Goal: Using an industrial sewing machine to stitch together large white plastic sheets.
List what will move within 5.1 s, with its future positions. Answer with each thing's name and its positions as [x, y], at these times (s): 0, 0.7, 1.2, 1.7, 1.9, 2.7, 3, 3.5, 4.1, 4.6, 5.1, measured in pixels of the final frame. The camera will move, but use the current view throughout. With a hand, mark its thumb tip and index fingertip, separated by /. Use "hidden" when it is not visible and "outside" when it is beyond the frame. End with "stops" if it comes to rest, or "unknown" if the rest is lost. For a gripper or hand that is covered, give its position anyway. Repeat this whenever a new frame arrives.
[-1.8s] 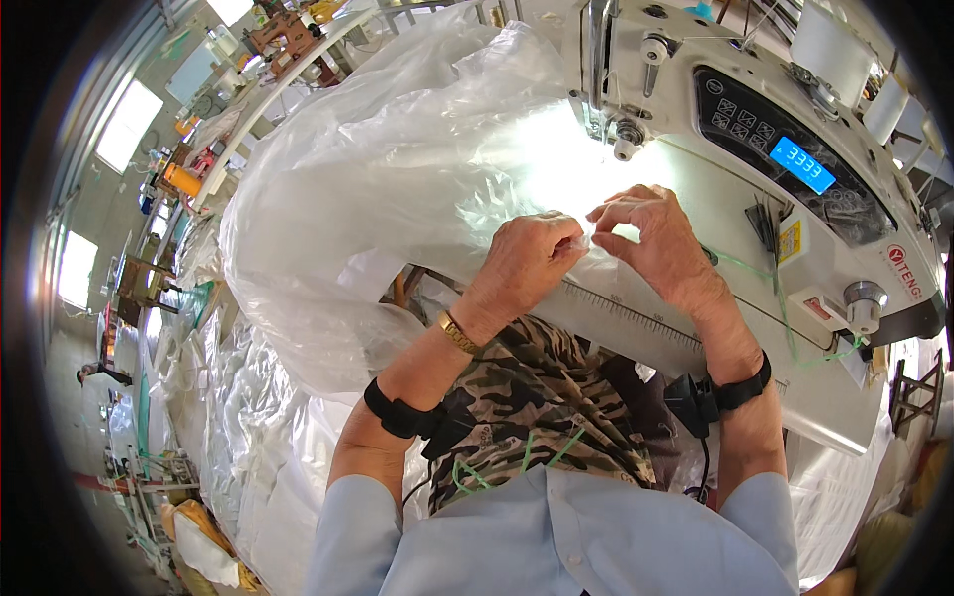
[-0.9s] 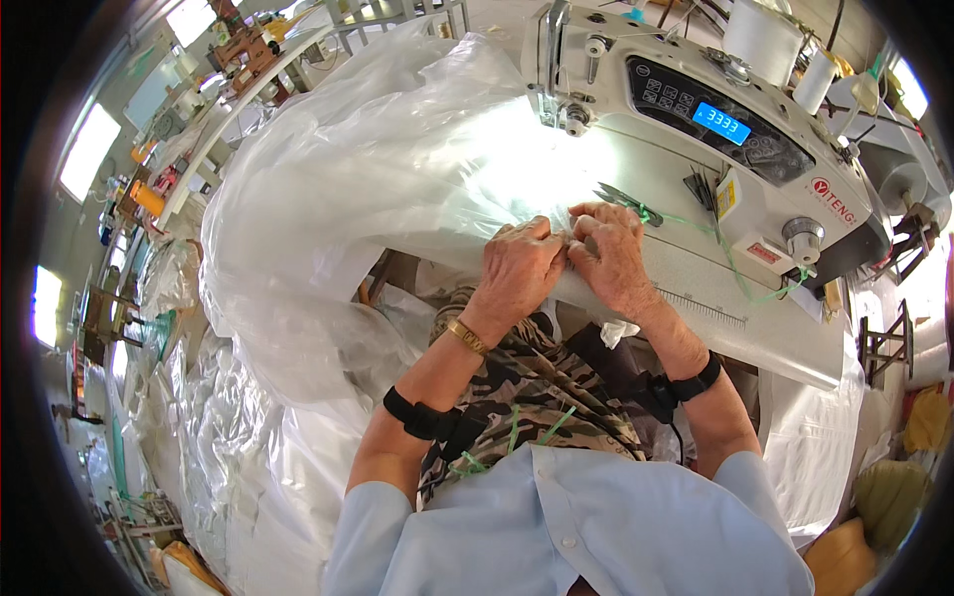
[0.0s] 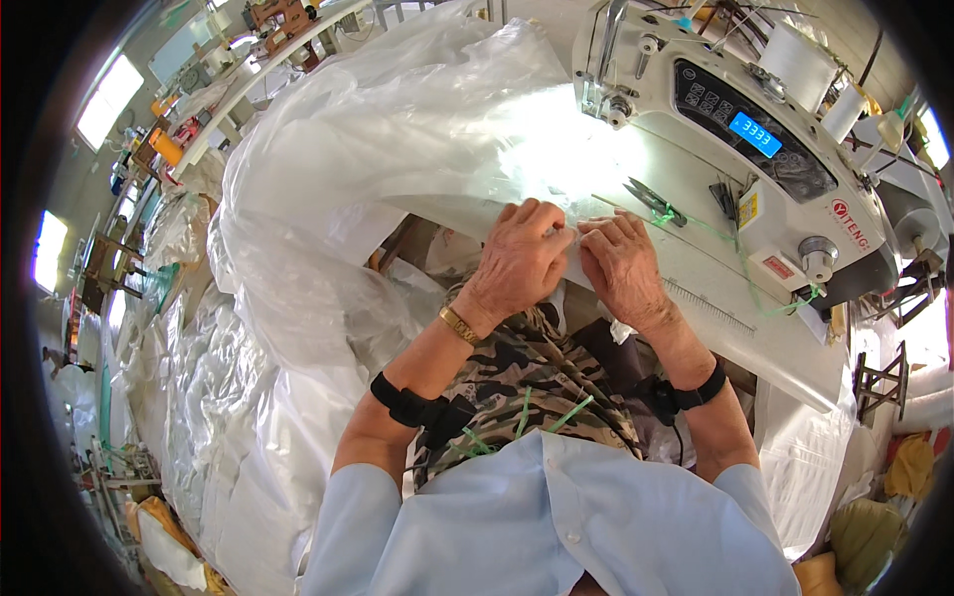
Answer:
translucent plastic sheet: [373, 171] [395, 136] [399, 123] [405, 116] [406, 114] [369, 126] [365, 142] [358, 146] [354, 154] [382, 125] [384, 122]
black thread snips: [656, 203] [656, 203] [656, 203] [656, 203] [656, 203] [656, 203] [643, 199] [583, 160] [580, 160] [633, 237] [678, 320]
left hand: [560, 251]/[566, 238] [546, 236]/[571, 225] [538, 211]/[561, 204] [554, 182]/[570, 173] [557, 175]/[565, 160] [500, 122]/[502, 118] [490, 134]/[492, 130] [494, 143]/[492, 140] [495, 139]/[495, 137] [483, 135]/[481, 135] [463, 131]/[465, 126]
right hand: [589, 249]/[587, 234] [586, 213]/[580, 190] [572, 210]/[568, 185] [579, 208]/[579, 176] [580, 208]/[581, 180] [620, 205]/[646, 182] [645, 224]/[653, 213] [579, 177]/[585, 147] [594, 178]/[596, 169] [653, 384]/[660, 360] [700, 399]/[705, 399]

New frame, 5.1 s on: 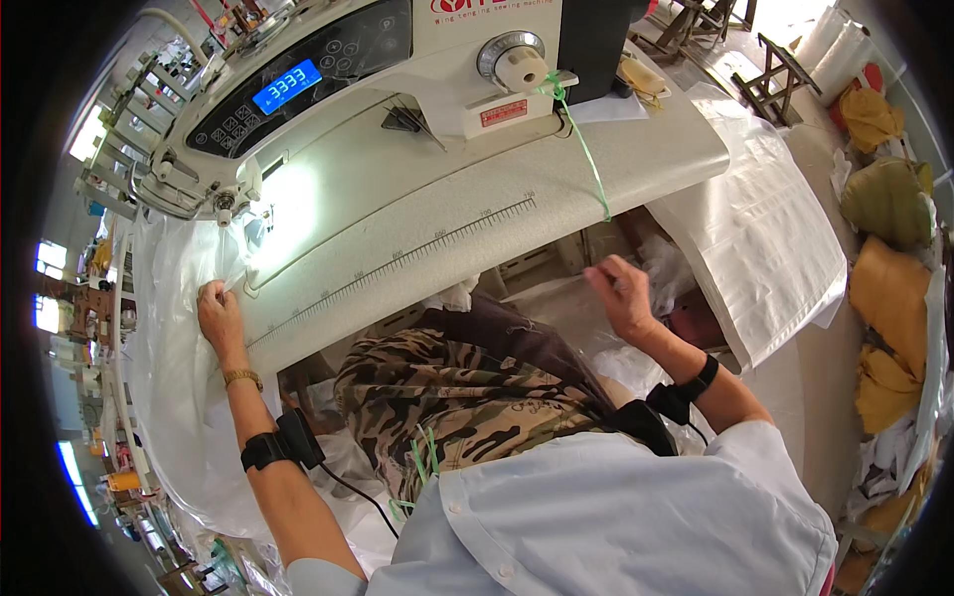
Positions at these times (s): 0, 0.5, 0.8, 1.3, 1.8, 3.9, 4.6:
translucent plastic sheet: [179, 350] [172, 350] [171, 350] [178, 360] [185, 365] [251, 410] [270, 405]
black thread snips: [449, 284] [559, 297] [565, 293] [573, 289] [562, 313] hidden hidden
green string: [593, 167] [575, 186] [588, 219] [595, 200] [605, 193] [594, 208] [594, 208]
left hand: [222, 293]/[221, 287] [220, 293]/[218, 288] [218, 292]/[217, 287] [217, 292]/[215, 285] [213, 288]/[210, 280] [222, 500]/[215, 506] [240, 475]/[250, 472]
right hand: [583, 286]/[589, 282] [578, 156]/[573, 145] [591, 238]/[579, 244] [586, 283]/[578, 291] [582, 286]/[576, 292] [523, 173]/[484, 175] [511, 140]/[517, 128]

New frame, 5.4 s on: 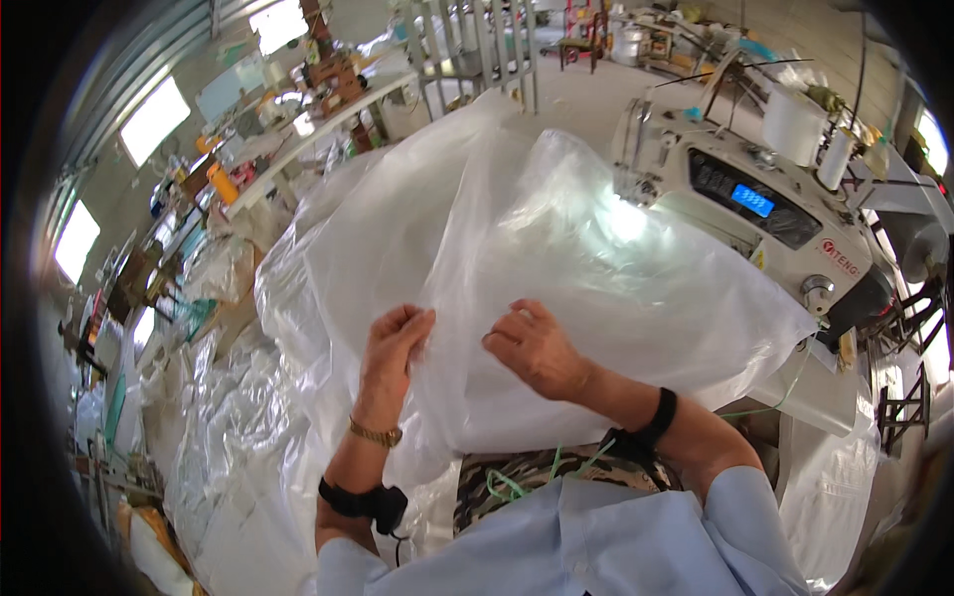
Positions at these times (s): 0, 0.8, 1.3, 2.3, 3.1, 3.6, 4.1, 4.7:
translucent plastic sheet: [522, 276] [536, 305] [501, 300] [524, 293] [556, 312] [576, 323] stops
white woven plastic sheet: [823, 492] [823, 492] [823, 492] [823, 492] [823, 492] [823, 492] [823, 492] [842, 484]
left hand: [429, 313]/[429, 322] [432, 291]/[438, 300] [256, 194]/[249, 204] [460, 233]/[447, 216] [529, 220]/[529, 200] [577, 263]/[573, 238] [574, 247]/[568, 223] [574, 259]/[566, 232]
right hand: [503, 353]/[493, 345] [472, 362]/[467, 329] [589, 425]/[586, 424] [678, 437]/[678, 426] [631, 407]/[612, 422] [684, 466]/[671, 468] [768, 508]/[782, 508] [782, 501]/[786, 499]

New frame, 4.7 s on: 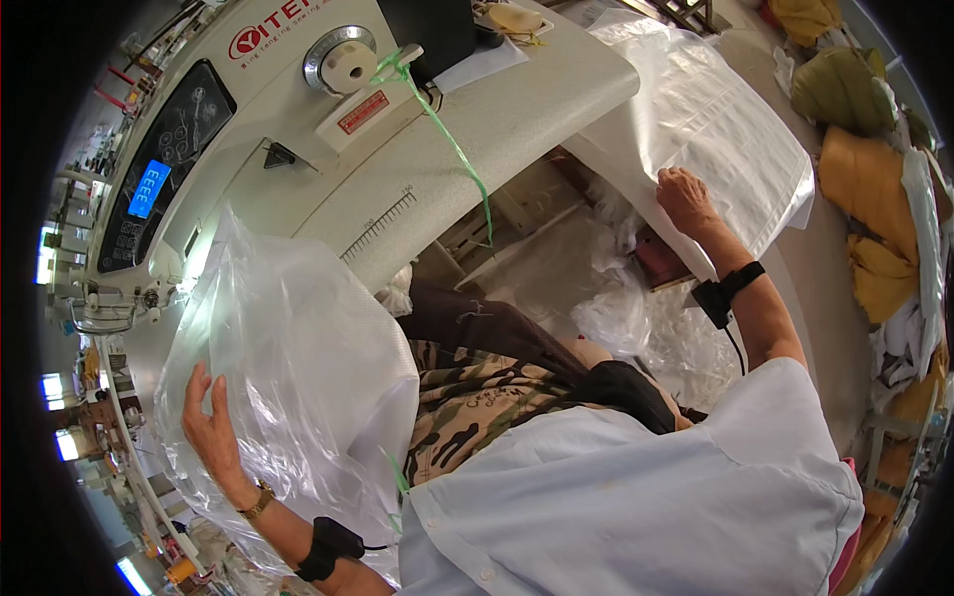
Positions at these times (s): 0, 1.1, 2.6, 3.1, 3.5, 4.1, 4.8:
translucent plastic sheet: [291, 380] [287, 377] [231, 304] stops
white woven plastic sheet: [708, 142] [698, 141] [728, 141] [745, 130] [579, 166] [384, 404] [371, 392]
white woven plastic sheet: hidden hidden [616, 143] [720, 277] [821, 246] [798, 175] [718, 198]
left hand: [218, 378]/[200, 363] [228, 387]/[213, 369] [319, 352]/[283, 294] [587, 277]/[508, 166] [310, 375]/[299, 344] [191, 563]/[185, 556] outside
right hand: [663, 191]/[665, 183] [654, 175]/[661, 152] [809, 78]/[812, 58] unknown

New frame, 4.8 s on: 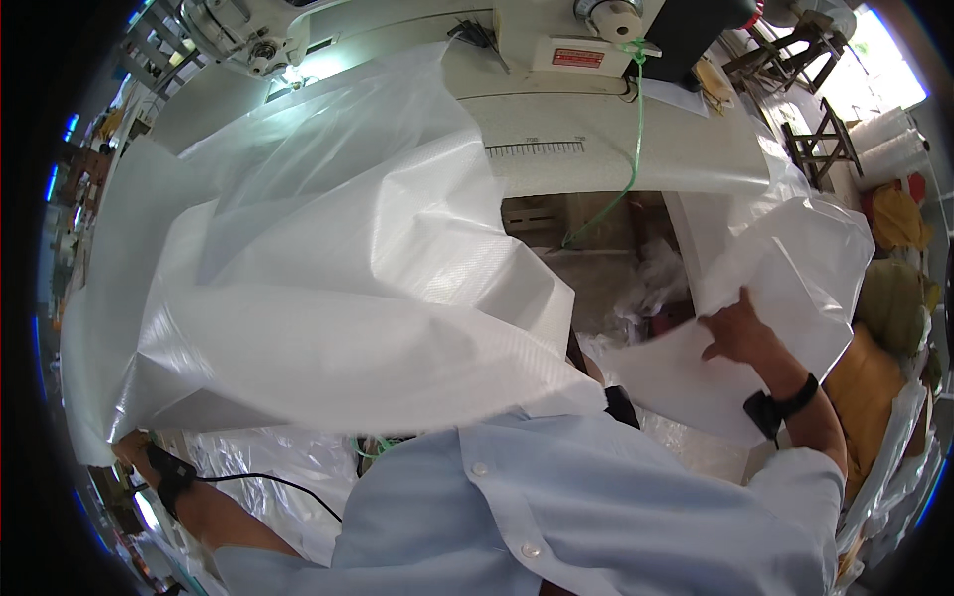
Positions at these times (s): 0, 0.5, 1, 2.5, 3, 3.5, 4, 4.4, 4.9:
white woven plastic sheet: [350, 298] [340, 272] [343, 288] [351, 357] [397, 414] [224, 380] [162, 348] [241, 314] [243, 306]
white woven plastic sheet: [775, 305] [804, 300] stops
left hand: [117, 426]/[111, 426] [85, 373]/[75, 373] [267, 315]/[237, 236] [271, 290]/[246, 289] [334, 249]/[323, 220] unknown
right hand: [706, 361]/[704, 321] [561, 440]/[542, 337] [534, 410]/[511, 387] outside outside outside [310, 153]/[272, 164] [372, 162]/[347, 167] [384, 163]/[357, 157]

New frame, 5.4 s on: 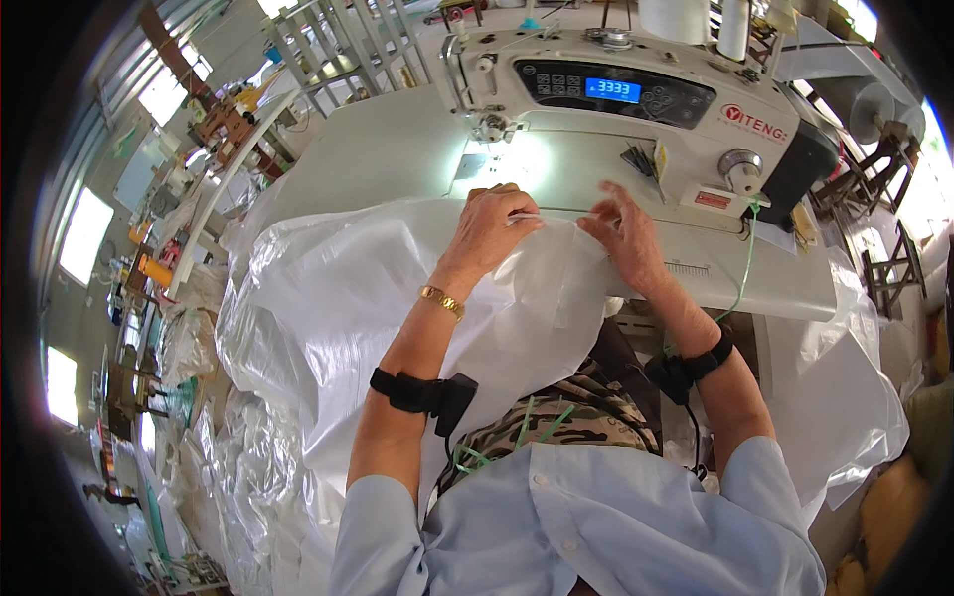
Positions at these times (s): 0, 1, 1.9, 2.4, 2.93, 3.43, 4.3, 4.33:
translucent plastic sheet: [268, 298] [268, 298] [277, 324] [287, 299] [447, 302] [476, 308] [296, 269] [295, 270]
white woven plastic sheet: [410, 313] [430, 333] [437, 346] [465, 331] [433, 320] [450, 311] [469, 296] [467, 296]
left hand: [535, 227]/[530, 218] [515, 237]/[498, 228] [532, 220]/[517, 212] [482, 205]/[474, 207] [416, 136]/[415, 137] [452, 105]/[446, 122] [527, 138]/[505, 158] [527, 143]/[506, 162]
right hand: [583, 222]/[596, 201] [566, 239]/[577, 224] [540, 221]/[542, 215] [515, 216]/[524, 227] [514, 332]/[519, 323] [555, 306]/[581, 301] [559, 238]/[570, 227] [560, 238]/[570, 223]

